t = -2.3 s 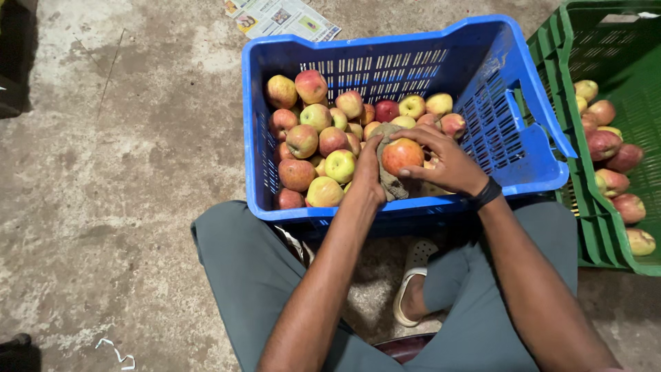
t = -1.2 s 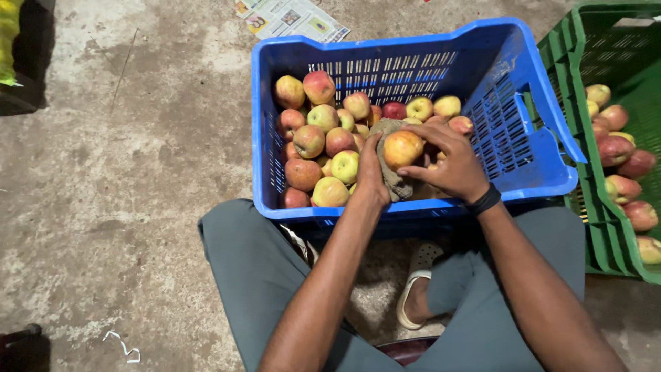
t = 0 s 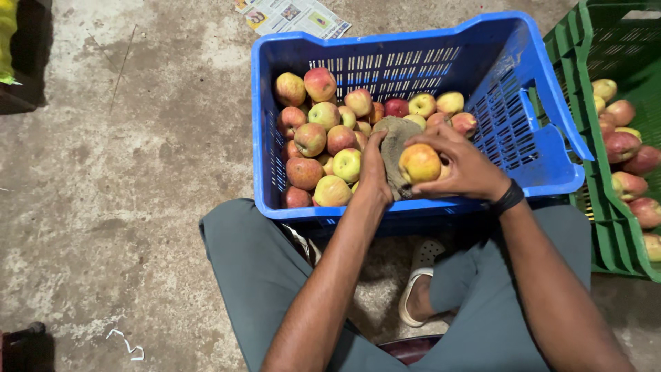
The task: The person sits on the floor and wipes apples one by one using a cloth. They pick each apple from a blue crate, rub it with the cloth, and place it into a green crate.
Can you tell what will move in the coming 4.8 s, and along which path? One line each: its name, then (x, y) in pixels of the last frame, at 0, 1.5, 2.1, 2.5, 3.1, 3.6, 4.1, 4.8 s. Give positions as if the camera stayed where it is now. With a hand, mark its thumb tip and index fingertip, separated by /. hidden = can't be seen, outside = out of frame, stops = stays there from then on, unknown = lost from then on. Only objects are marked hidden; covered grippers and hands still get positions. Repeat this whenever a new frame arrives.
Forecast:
red-orange and yellow apple: (419, 163) (413, 152) (416, 134) (417, 155) (421, 141) (416, 138) (415, 140) (420, 138)
left hand: (383, 130)/(403, 129) (389, 128)/(409, 127) (390, 128)/(414, 127) (397, 128)/(419, 129) (395, 128)/(417, 128) stops
right hand: (413, 191)/(406, 142) (414, 174)/(412, 128) (411, 163)/(425, 112) (419, 175)/(416, 133) (415, 169)/(421, 124) (412, 166)/(416, 123) (411, 164)/(415, 126) (416, 163)/(427, 113)

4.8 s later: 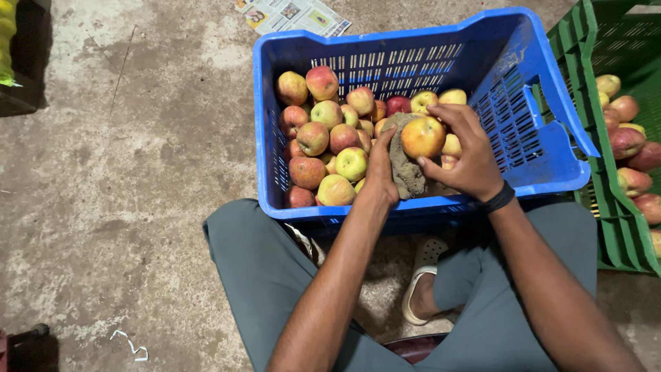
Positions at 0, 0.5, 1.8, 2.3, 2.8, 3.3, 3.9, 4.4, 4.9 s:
red-orange and yellow apple: (423, 137) (420, 134) (419, 148) (421, 146) (423, 139) (426, 154) (423, 135) (421, 133) (430, 120)
right hand: (419, 162)/(430, 111) (417, 167)/(430, 120) (412, 171)/(416, 123) (416, 164)/(421, 120) (408, 164)/(420, 116) (425, 175)/(427, 131) (415, 161)/(428, 117) (414, 156)/(428, 114) (417, 153)/(437, 102)

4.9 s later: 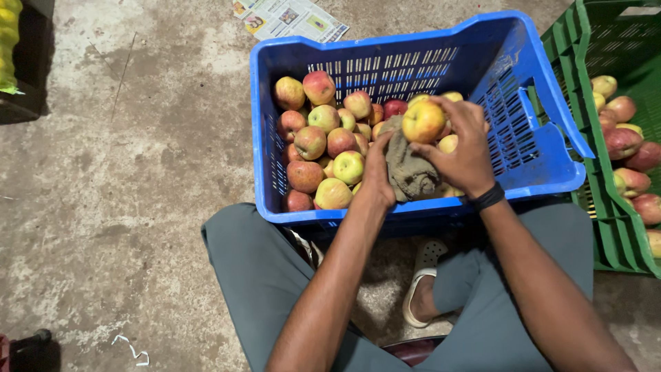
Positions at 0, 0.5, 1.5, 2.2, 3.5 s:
red-orange and yellow apple: (423, 122) (422, 141) hidden hidden hidden
grey-brown cloth: (408, 161) (403, 159) (399, 153) (390, 153) (407, 164)
pale yellow apple with pink blush: hidden hidden (425, 190) hidden (420, 137)
left hand: (391, 129)/(413, 128) (396, 130)/(414, 128) (376, 125)/(396, 120) (361, 127)/(379, 121) (393, 127)/(419, 125)
right hand: (411, 155)/(430, 103) (413, 166)/(418, 116) (615, 133)/(625, 124) (422, 204)/(415, 189) (406, 160)/(424, 114)

